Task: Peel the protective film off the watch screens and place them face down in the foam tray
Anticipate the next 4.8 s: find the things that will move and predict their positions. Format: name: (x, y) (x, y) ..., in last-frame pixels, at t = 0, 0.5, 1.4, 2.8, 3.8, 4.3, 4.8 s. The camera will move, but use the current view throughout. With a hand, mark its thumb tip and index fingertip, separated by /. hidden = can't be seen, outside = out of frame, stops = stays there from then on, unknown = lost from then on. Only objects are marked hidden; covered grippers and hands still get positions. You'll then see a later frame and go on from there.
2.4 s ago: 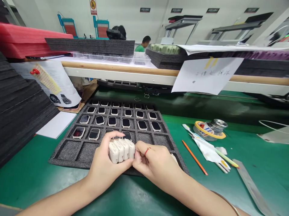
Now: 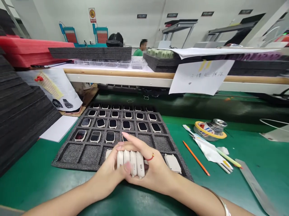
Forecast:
cream smartwatch case: (140, 164) (145, 163) (140, 168) (143, 159) (129, 163) stops
cream smartwatch case: (134, 163) (138, 162) (133, 166) (136, 158) (119, 165) stops
cream smartwatch case: (127, 160) (132, 161) (127, 165) (129, 157) (113, 164) (113, 166) (114, 168)
cream smartwatch case: (120, 160) (125, 160) (120, 164) (123, 157) (109, 159) (110, 163) (109, 167)
left hand: (132, 157)/(133, 146) (131, 161)/(135, 148) (144, 175)/(135, 148) (147, 185)/(129, 136) (122, 154)/(132, 148) (120, 149)/(134, 153) (119, 151)/(129, 150)
right hand: (122, 172)/(124, 134) (124, 174)/(130, 129) (124, 175)/(128, 135) (124, 171)/(134, 123) (135, 168)/(138, 139) (127, 181)/(126, 141) (148, 178)/(126, 174)

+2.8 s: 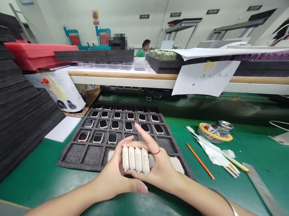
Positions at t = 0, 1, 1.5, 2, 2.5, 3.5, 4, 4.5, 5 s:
cream smartwatch case: (145, 161) (131, 164) (130, 164) (131, 164) (132, 164) (147, 139) (149, 141) stops
cream smartwatch case: (139, 160) (122, 166) (120, 167) (122, 167) (124, 165) hidden hidden (131, 164) (130, 167)
cream smartwatch case: (132, 158) (116, 165) (116, 167) (117, 169) (119, 161) hidden hidden (123, 166) (121, 170)
cream smartwatch case: (126, 158) (112, 160) (113, 164) (112, 168) (114, 160) hidden hidden hidden (117, 171)
left hand: (149, 187)/(131, 138) (125, 155)/(134, 150) (123, 150)/(136, 155) (122, 152)/(132, 152) (129, 153)/(132, 152) unknown
right hand: (127, 172)/(137, 125) (138, 170)/(141, 141) (129, 183)/(129, 143) (150, 181)/(128, 175) (127, 179)/(126, 150) (146, 142)/(144, 130) unknown

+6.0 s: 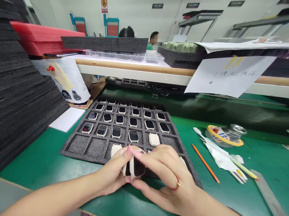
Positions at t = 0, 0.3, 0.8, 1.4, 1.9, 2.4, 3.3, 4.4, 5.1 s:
cream smartwatch case: (137, 166) (139, 162) (164, 138) hidden hidden (168, 143) stops
cream smartwatch case: (128, 169) (126, 163) (130, 156) (134, 159) (135, 160) (134, 161) (134, 161) (104, 146) (95, 145)
cream smartwatch case: (124, 169) (121, 164) (124, 155) (124, 162) (125, 163) (123, 163) (123, 165) (144, 194) (137, 163)
left hand: (134, 144)/(143, 162) (133, 144)/(140, 158) (145, 156)/(140, 151) (134, 141)/(145, 157) (134, 141)/(141, 158) (130, 139)/(145, 155) (130, 139)/(142, 157) outside/(159, 208) (133, 143)/(143, 159)
right hand: (136, 178)/(134, 155) (133, 175)/(137, 147) (159, 145)/(160, 127) (158, 155)/(149, 141) (142, 158)/(145, 161) (133, 176)/(135, 145) (142, 178)/(134, 170) (102, 156)/(101, 141) (132, 183)/(138, 165)

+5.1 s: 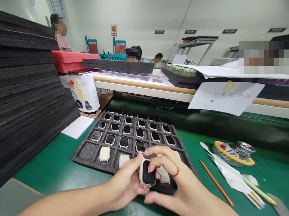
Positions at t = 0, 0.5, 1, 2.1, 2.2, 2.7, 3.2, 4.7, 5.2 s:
cream smartwatch case: (149, 172) (148, 169) (145, 167) (146, 170) (145, 169) (92, 144) (89, 151) stops
stack of four smartwatch cases: hidden hidden hidden hidden hidden hidden hidden (133, 142) (144, 157)
left hand: (145, 152)/(154, 168) (144, 149)/(153, 164) (142, 147)/(155, 160) (145, 147)/(155, 166) (147, 147)/(154, 164) (98, 137)/(97, 134) (94, 136)/(96, 136) (127, 133)/(121, 134) (145, 138)/(150, 149)
right hand: (145, 191)/(151, 173) (161, 158)/(165, 164) (170, 153)/(171, 151) (143, 180)/(147, 154) (144, 178)/(147, 154) (144, 175)/(139, 147) (106, 159)/(105, 155) (132, 152)/(130, 137) (149, 165)/(141, 140)

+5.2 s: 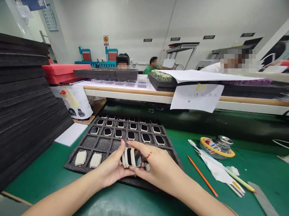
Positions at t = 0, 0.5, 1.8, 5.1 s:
stack of four smartwatch cases: (131, 158) (135, 162) (133, 165) hidden
left hand: (130, 140)/(137, 150) (129, 148)/(138, 154) (147, 182)/(137, 159) unknown
right hand: (136, 166)/(127, 143) (126, 177)/(130, 139) (127, 177)/(129, 140) unknown

